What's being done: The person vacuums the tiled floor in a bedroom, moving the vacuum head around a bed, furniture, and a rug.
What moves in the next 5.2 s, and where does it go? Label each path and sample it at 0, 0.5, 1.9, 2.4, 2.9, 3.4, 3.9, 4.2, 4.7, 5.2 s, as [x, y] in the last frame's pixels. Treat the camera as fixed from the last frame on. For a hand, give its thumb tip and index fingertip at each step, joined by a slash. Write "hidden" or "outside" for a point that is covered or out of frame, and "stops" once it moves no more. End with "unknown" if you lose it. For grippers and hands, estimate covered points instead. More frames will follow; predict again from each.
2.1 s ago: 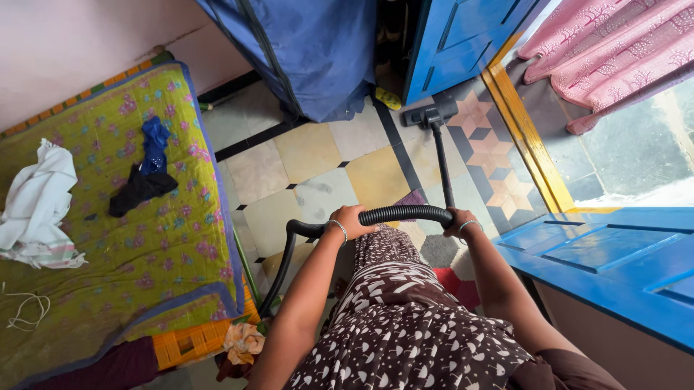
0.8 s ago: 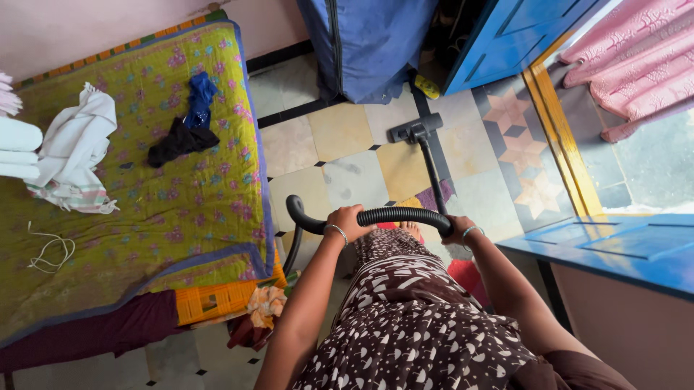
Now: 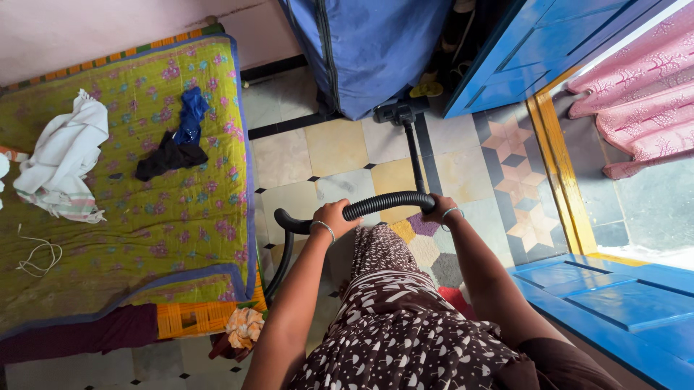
black vacuum cleaner wand with hose and floor head: [418, 171] [423, 204] [370, 205] [371, 211] [345, 236] [307, 238] [290, 211] [275, 198] [277, 193] [270, 213]
left hand: [361, 221]/[348, 211] [367, 252]/[355, 235] [315, 269]/[303, 255] [317, 272]/[305, 256] [293, 287]/[283, 273] [259, 293]/[248, 281] [244, 264]/[235, 253] [234, 247]/[223, 233] [239, 252]/[226, 237] [240, 261]/[229, 243]
right hand: [421, 221]/[425, 203] [432, 260]/[430, 237] [383, 257]/[383, 238] [386, 264]/[386, 248] [365, 286]/[365, 272] [335, 286]/[334, 270] [314, 258]/[314, 241] [296, 245]/[300, 227] [297, 238]/[301, 221] [296, 259]/[303, 245]

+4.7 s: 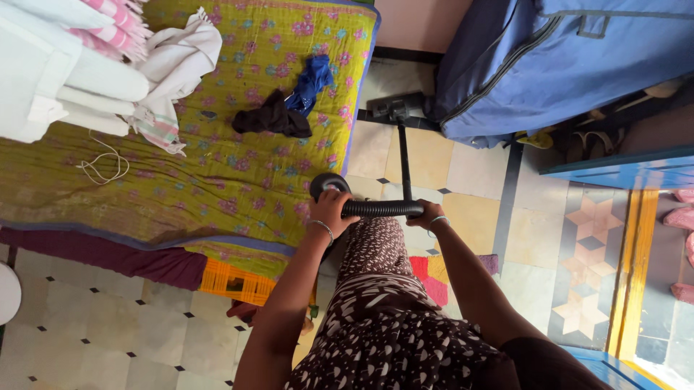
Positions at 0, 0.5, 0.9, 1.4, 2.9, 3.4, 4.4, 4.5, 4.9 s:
black vacuum cleaner wand with hose and floor head: [406, 173] [394, 191] [390, 193] [393, 191] [369, 181] [365, 169] [384, 108] [382, 104] [380, 113]
left hand: [357, 218]/[348, 200] [358, 227]/[350, 207] [359, 224]/[348, 206] [358, 227]/[349, 205] [337, 214]/[331, 200] [334, 206]/[330, 192] [355, 151]/[346, 139] [355, 150]/[346, 138] [348, 164]/[341, 149]
right hand: [404, 224]/[411, 208] [399, 243]/[406, 232] [393, 241]/[398, 230] [389, 229]/[395, 221] [384, 235]/[382, 220] [379, 216]/[384, 207] [391, 144]/[400, 135] [394, 137]/[400, 127] [388, 156]/[393, 144]

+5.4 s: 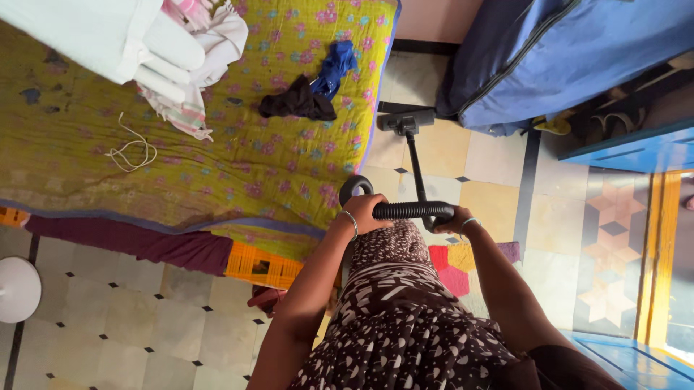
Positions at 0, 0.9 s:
black vacuum cleaner wand with hose and floor head: [418, 177] [430, 118]
left hand: [391, 225]/[385, 205] [401, 161]/[395, 147]
right hand: [432, 232]/[437, 220] [432, 171]/[438, 157]

